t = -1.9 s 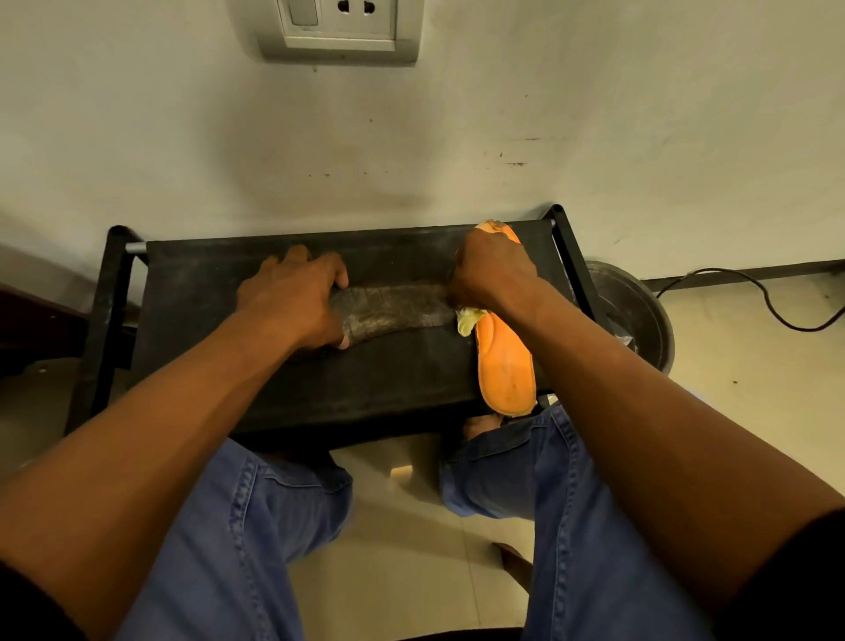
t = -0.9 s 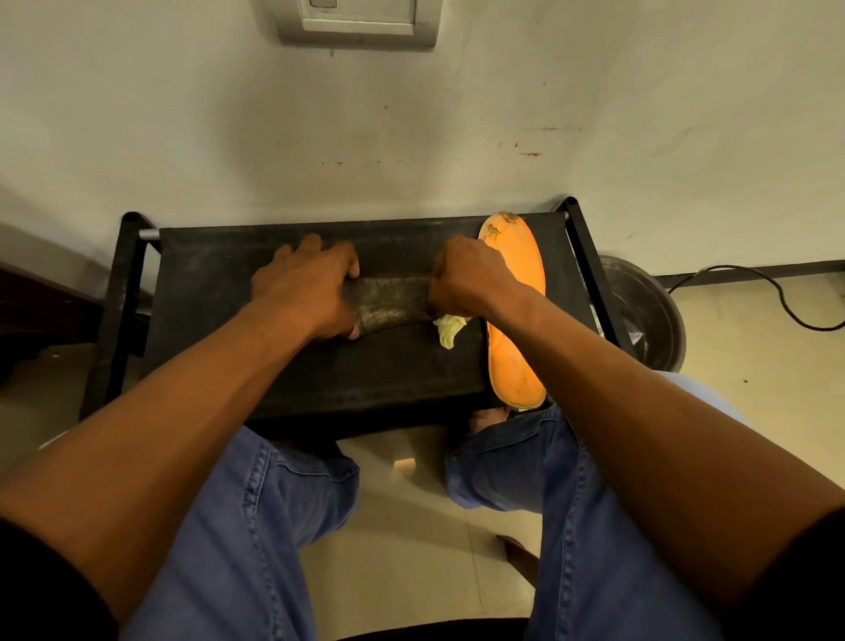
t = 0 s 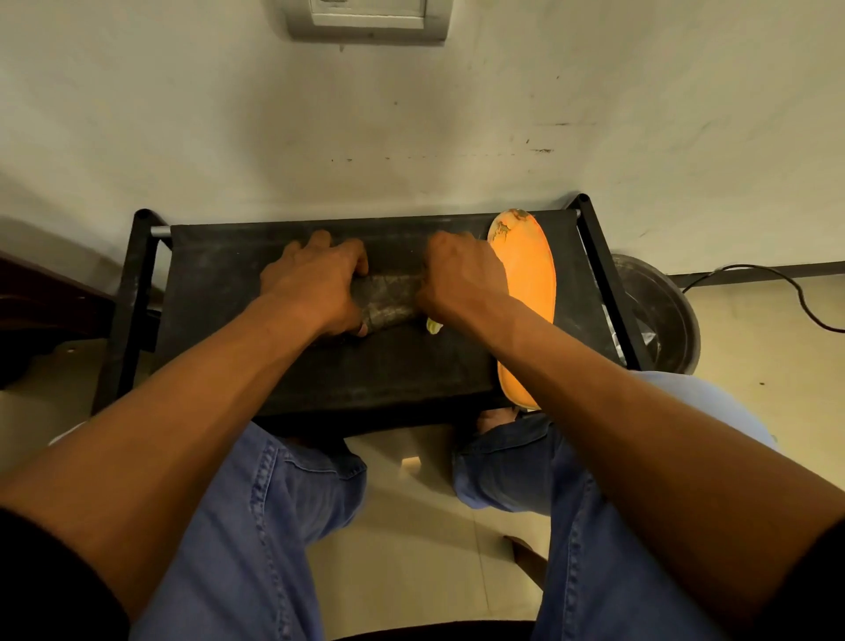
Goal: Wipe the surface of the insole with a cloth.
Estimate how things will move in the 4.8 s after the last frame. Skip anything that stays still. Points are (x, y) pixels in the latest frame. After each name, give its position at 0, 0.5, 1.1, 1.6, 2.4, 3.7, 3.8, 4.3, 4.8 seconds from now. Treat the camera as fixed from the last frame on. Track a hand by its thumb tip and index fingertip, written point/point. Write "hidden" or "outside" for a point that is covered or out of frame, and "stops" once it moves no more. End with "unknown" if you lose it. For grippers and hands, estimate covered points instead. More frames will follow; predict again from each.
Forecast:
small yellow cloth: (434, 325) (417, 337) (428, 329) hidden hidden hidden hidden hidden hidden
right hand: (421, 284)/(427, 265) (397, 292)/(405, 282) (408, 289)/(416, 268) (393, 291)/(399, 279) (365, 311)/(369, 296) (397, 293)/(404, 275) (394, 294)/(406, 276) (396, 291)/(408, 276) (395, 284)/(402, 269)

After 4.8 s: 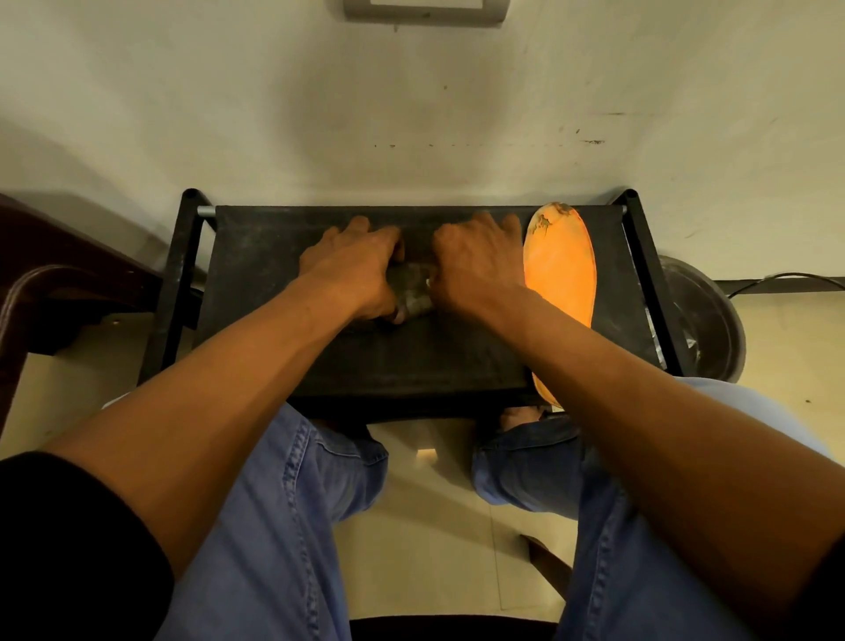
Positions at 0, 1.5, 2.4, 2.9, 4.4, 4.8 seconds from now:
small yellow cloth: hidden hidden hidden hidden (486, 251) (482, 227)
left hand: (401, 324)/(397, 256) (399, 326)/(392, 238) (401, 323)/(391, 250) (400, 325)/(390, 251) (420, 283)/(421, 252) (403, 251)/(418, 250)
right hand: (429, 273)/(437, 258) (398, 263)/(408, 264) (431, 248)/(436, 236) (433, 255)/(434, 242) (473, 231)/(461, 229) (468, 203)/(464, 201)

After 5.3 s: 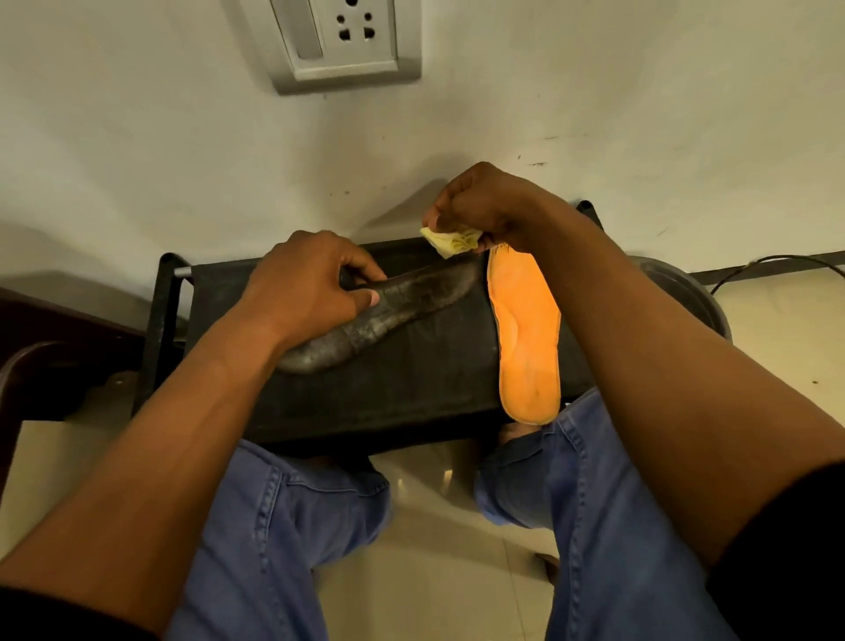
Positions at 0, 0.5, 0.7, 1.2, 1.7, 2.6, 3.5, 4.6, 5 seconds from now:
orange insole with dark reverse side: (380, 312) (367, 343) (353, 359) (345, 346) (308, 353) (312, 345) stops
orange insole: (527, 325) (527, 325) (527, 325) (527, 325) (527, 325) (534, 323) (468, 324) (403, 353) (400, 356)
small yellow cloth: (452, 241) (443, 331) (431, 349) (427, 340) (417, 314) (559, 256) (503, 255) (432, 268) (408, 303)
left hand: (378, 293)/(388, 276) (336, 321)/(341, 311) (310, 280)/(281, 306) (256, 315)/(264, 276) (254, 288)/(267, 253) (482, 279)/(471, 253) (443, 279)/(441, 239) (389, 329)/(414, 252) (389, 330)/(412, 255)
right hand: (433, 225)/(435, 215) (433, 315)/(427, 314) (415, 332)/(416, 329) (406, 322)/(400, 318) (394, 295)/(395, 285) (546, 229)/(567, 218) (501, 254)/(498, 253) (440, 271)/(432, 264) (401, 306)/(398, 304)

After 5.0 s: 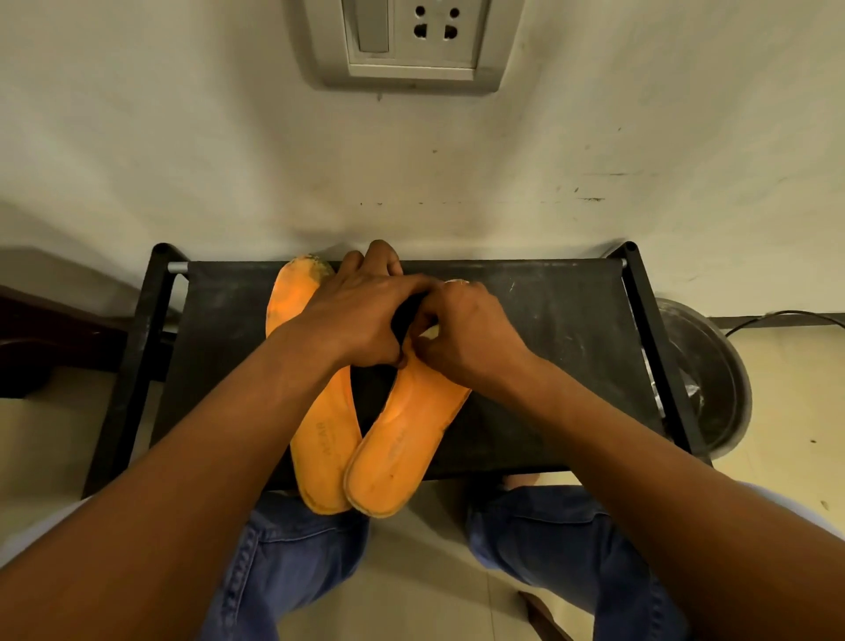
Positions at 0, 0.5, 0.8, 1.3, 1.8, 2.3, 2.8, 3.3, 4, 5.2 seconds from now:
small yellow cloth: (429, 332) (427, 327) (450, 299) (458, 295) hidden hidden hidden hidden (481, 355) (478, 350)
left hand: (405, 359)/(439, 278) (404, 361)/(434, 274) (408, 362)/(436, 273) (411, 360)/(441, 275) (412, 361)/(441, 279) (423, 364)/(445, 275) stops
right hand: (421, 335)/(417, 331) (416, 335)/(413, 330) (447, 293)/(444, 295) (450, 292)/(451, 291) (478, 292)/(475, 283) (487, 282)/(489, 274) (460, 271)/(463, 269) (460, 270)/(459, 271) (458, 334)/(469, 320) (462, 320)/(471, 306)

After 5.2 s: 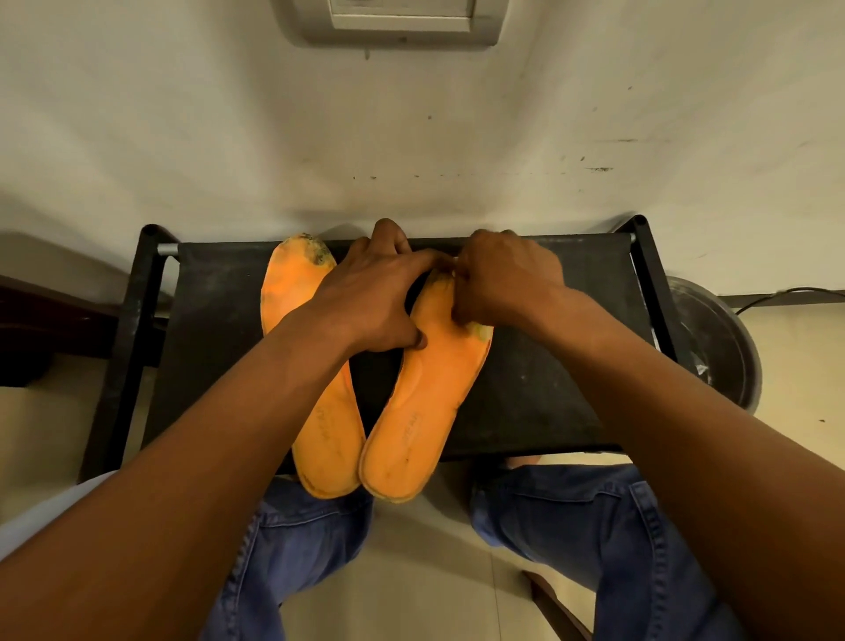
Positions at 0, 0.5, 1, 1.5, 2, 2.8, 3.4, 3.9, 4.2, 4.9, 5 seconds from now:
orange insole: (428, 383) (427, 378) (434, 387) (434, 387) (434, 387) (429, 387) (429, 387) (433, 379) (433, 379) (435, 324) (436, 325)
small yellow cloth: (479, 332) (504, 367) (518, 332) (505, 297) (504, 319) (502, 359) (499, 356) (505, 328) (504, 325) (487, 294) (481, 274)
left hand: (425, 343)/(447, 255) (423, 340)/(462, 264) (462, 383)/(462, 266) (465, 385)/(466, 267) (464, 386)/(463, 270) (465, 387)/(464, 269) (464, 385)/(461, 269) (433, 300)/(432, 283) (420, 314)/(419, 309) (409, 270)/(414, 270) (408, 271)/(411, 266)
right hand: (463, 301)/(471, 286) (472, 360)/(482, 337) (498, 310)/(500, 313) (502, 298)/(494, 297) (500, 299)/(495, 299) (479, 339)/(489, 324) (472, 328)/(478, 310) (485, 300)/(494, 285) (482, 301)/(490, 283) (481, 264)/(478, 264) (479, 266)/(475, 265)

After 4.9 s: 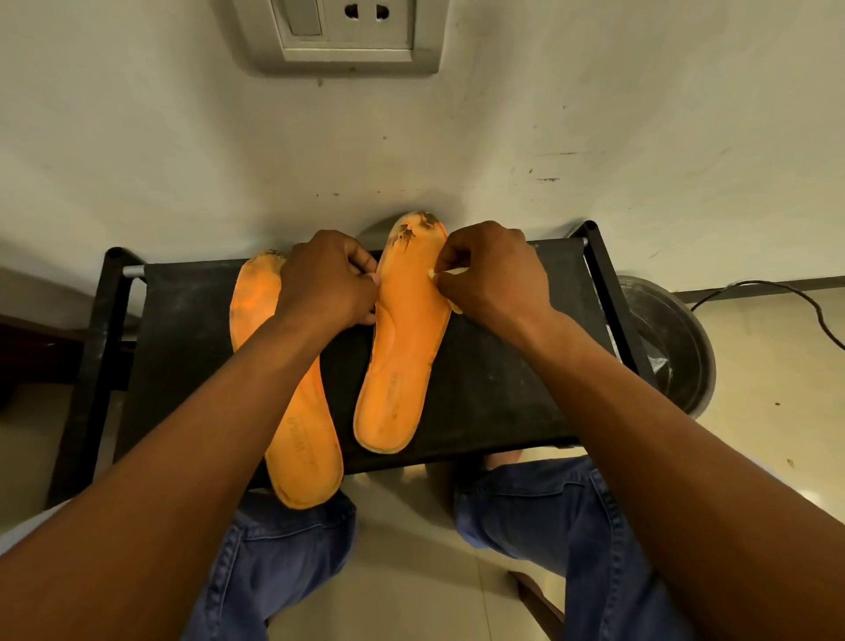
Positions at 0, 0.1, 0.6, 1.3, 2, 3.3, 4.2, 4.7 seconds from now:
small yellow cloth: (452, 299) (445, 280) (423, 313) (440, 345) (449, 351) hidden (417, 388) (430, 390)
left hand: (376, 280)/(381, 280) (375, 281)/(378, 276) (387, 310)/(406, 243) (387, 309)/(404, 242) (379, 307)/(406, 243) (372, 306)/(405, 245) (374, 305)/(407, 244) (377, 312)/(407, 246)
right hand: (445, 271)/(441, 271) (442, 273)/(439, 272) (416, 316)/(407, 315) (420, 312)/(417, 304) (427, 314)/(426, 307) (378, 362)/(376, 356) (383, 377)/(382, 366) (395, 383)/(393, 370)

